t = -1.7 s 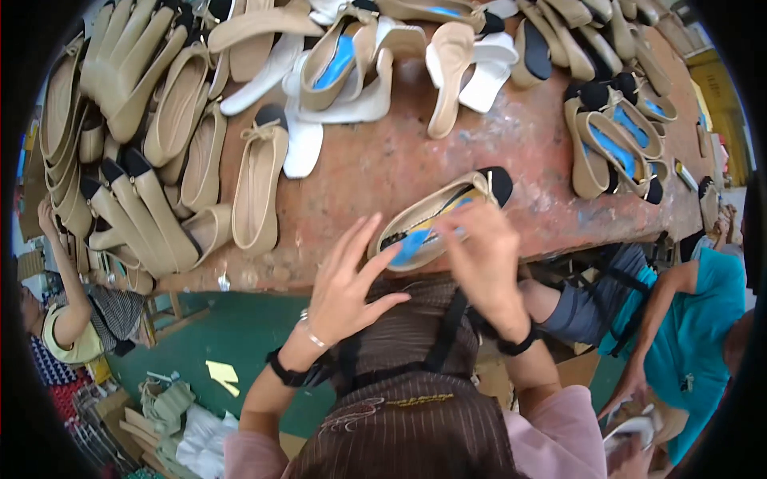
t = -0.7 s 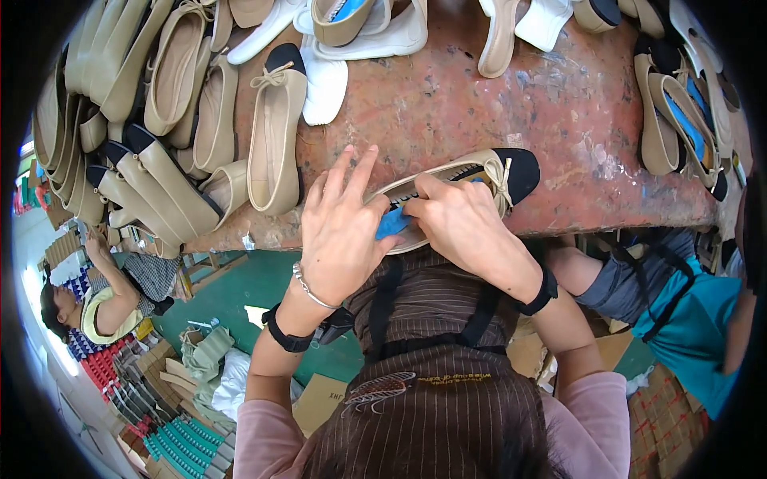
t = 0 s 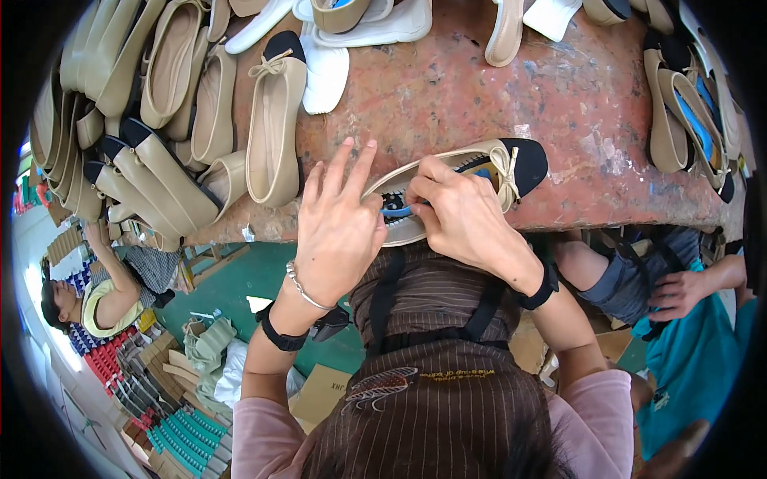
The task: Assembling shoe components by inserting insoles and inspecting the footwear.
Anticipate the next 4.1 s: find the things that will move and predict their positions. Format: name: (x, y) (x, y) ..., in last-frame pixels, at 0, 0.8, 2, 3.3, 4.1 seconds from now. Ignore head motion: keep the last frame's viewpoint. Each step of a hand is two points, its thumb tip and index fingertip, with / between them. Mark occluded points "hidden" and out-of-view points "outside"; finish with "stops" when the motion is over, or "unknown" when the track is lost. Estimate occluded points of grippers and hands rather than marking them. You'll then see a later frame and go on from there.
beige ballet flat with black toe: (453, 189) (455, 189) (450, 192) (440, 192) (432, 177)
left hand: (372, 218)/(370, 208) (371, 208)/(366, 201) (391, 223)/(381, 207) (336, 231)/(328, 191) (392, 234)/(393, 212)
right hand: (425, 205)/(426, 203) (423, 202)/(420, 199) (564, 151)/(567, 126) (563, 189)/(576, 170) (638, 151)/(663, 138)

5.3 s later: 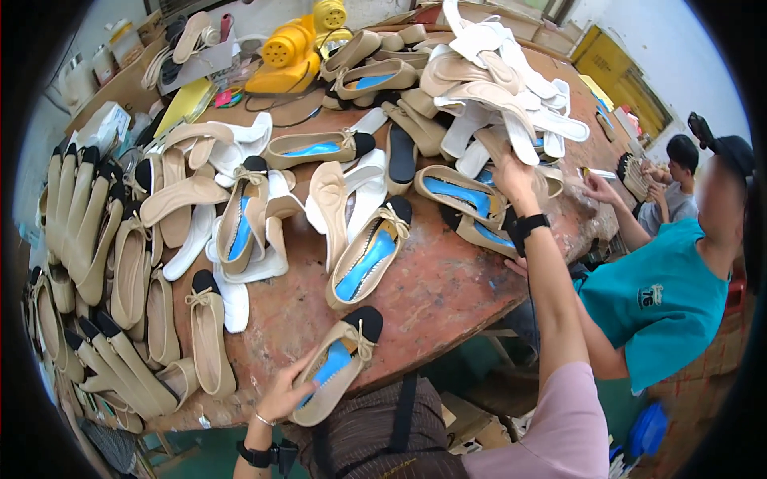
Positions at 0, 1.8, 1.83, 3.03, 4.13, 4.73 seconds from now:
beige ballet flat with black toe: (336, 365) (328, 357) (329, 357) (323, 357) (305, 373) (310, 338)
beige insole with white underside: (494, 144) (367, 312) (369, 312) (336, 354) (297, 367) (305, 356)
left hand: (316, 385)/(314, 349) (316, 404)/(286, 388) (317, 403)/(286, 388) (327, 409)/(244, 376) (324, 424)/(292, 407) (356, 409)/(338, 394)
right hand: (503, 167)/(506, 150) (373, 315)/(355, 292) (374, 315)/(357, 294) (312, 390)/(296, 376) (311, 344)/(301, 318) (311, 354)/(281, 335)

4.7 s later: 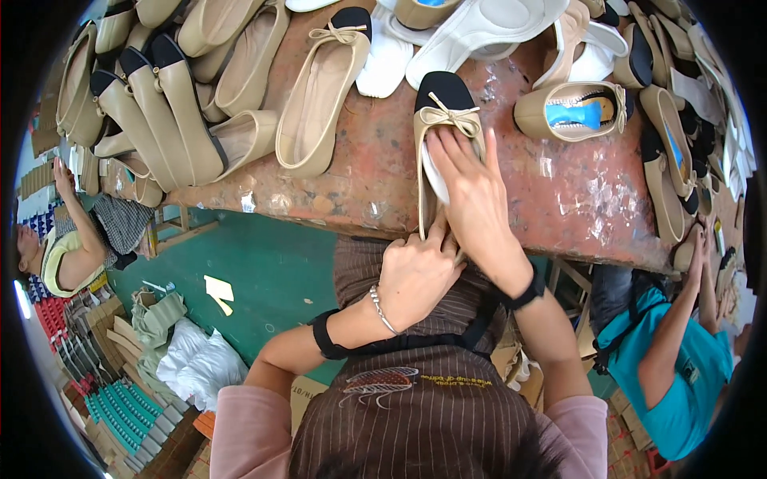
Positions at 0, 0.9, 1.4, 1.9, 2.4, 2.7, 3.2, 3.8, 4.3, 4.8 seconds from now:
beige ballet flat with black toe: (446, 156) (446, 157) (449, 156) (442, 156) hidden (107, 8) hidden hidden hidden hidden
beige insole with white underside: (479, 30) (479, 30) (479, 30) (479, 30) (479, 30) (479, 30) (486, 17) (615, 298) (624, 279) (595, 248)
beige ballet flat with black toe: hidden hidden hidden (620, 191) (620, 191) (620, 191) (620, 191) (605, 182) (526, 152) hidden
left hand: (451, 268)/(446, 239) (453, 266)/(444, 240) (454, 267)/(451, 235) (449, 263)/(450, 227) (47, 265)/(43, 226) (104, 36)/(94, 29) (368, 71)/outside (606, 228)/(584, 220) (471, 165)/(471, 136) unknown
right hand: (454, 175)/(434, 132) (445, 179)/(439, 127) (437, 143)/(438, 112) (438, 136)/(435, 107) (451, 70)/(422, 33) (449, 67)/(438, 48) (523, 57)/(522, 30) (651, 318)/(636, 251) (666, 277)/(658, 227) (641, 251)/(622, 209)

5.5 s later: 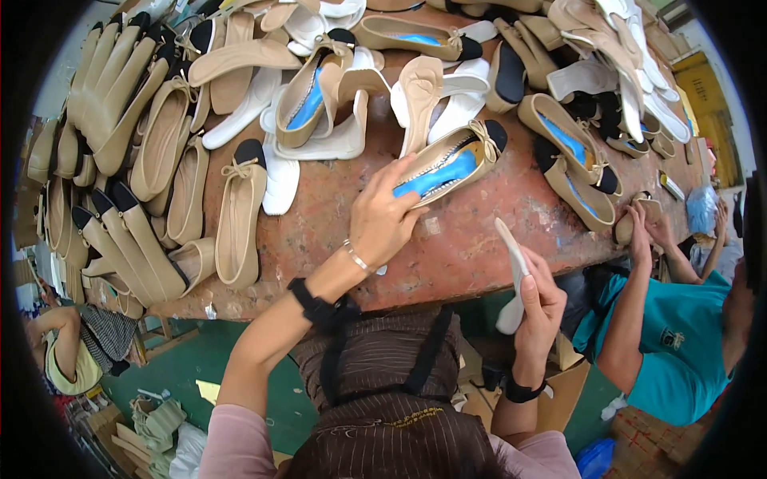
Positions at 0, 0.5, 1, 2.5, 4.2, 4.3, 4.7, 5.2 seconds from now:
beige ballet flat with black toe: (446, 168) (344, 268) (339, 269) (373, 262) (380, 246) (381, 245) (382, 251) (371, 257)
beige insole with white underside: (518, 275) (389, 261) (359, 266) (377, 249) (378, 262) (378, 262) (382, 267) (371, 275)
beige ballet flat with black toe: hidden hidden hidden hidden (478, 189) (478, 189) (478, 189) (408, 181)
left hand: (423, 217)/(424, 196) (314, 309)/(306, 274) (337, 321)/(257, 276) (387, 332)/(378, 322) (395, 329)/(388, 306) (395, 326)/(388, 302) (382, 307)/(353, 261) (355, 273)/(365, 251)
right hand: (526, 273)/(519, 247) (365, 290)/(353, 279) (327, 303)/(314, 286) (398, 206)/(402, 176) (368, 223)/(373, 206) (371, 228)/(376, 208) (513, 240)/(511, 219) (391, 287)/(398, 275)

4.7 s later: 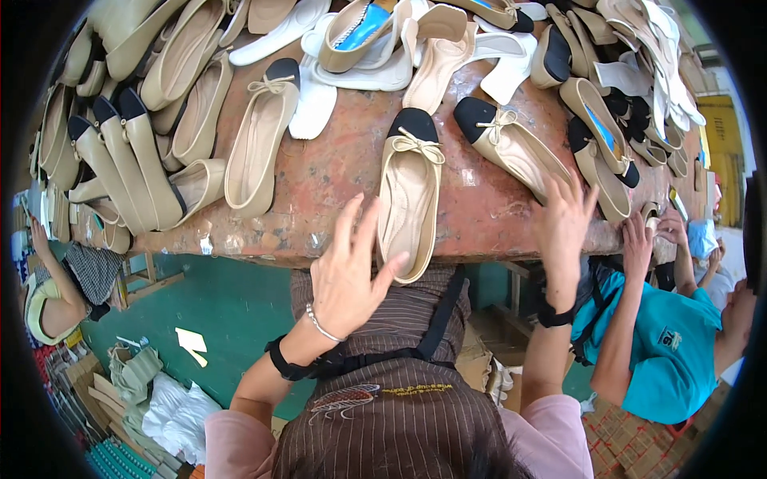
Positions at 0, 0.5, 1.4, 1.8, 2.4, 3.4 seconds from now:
beige ballet flat with black toe: (409, 195) (393, 203) (347, 193) (337, 142) (351, 135) (346, 129)
beige insole with white underside: (406, 213) (390, 222) hidden hidden hidden hidden
beige ballet flat with black toe: (515, 148) (449, 126) (350, 178) (341, 129) (354, 119) (352, 101)
beige insole with white underside: (508, 68) (508, 68) (514, 54) (555, 143) hidden (540, 229)
beige ballet flat with black toe: (494, 10) (494, 10) (494, 10) (494, 10) outside (410, 214)
left hand: (400, 256)/(377, 202) (375, 218)/(385, 197) (325, 236)/(322, 186) (307, 147)/(320, 142) (336, 201)/(315, 161) (357, 259)/(352, 251)
right hand: (533, 210)/(534, 188) (424, 230)/(433, 217) (516, 87)/(514, 72) (568, 119)/(560, 108) (485, 18)/(484, 13) (528, 204)/(520, 203)

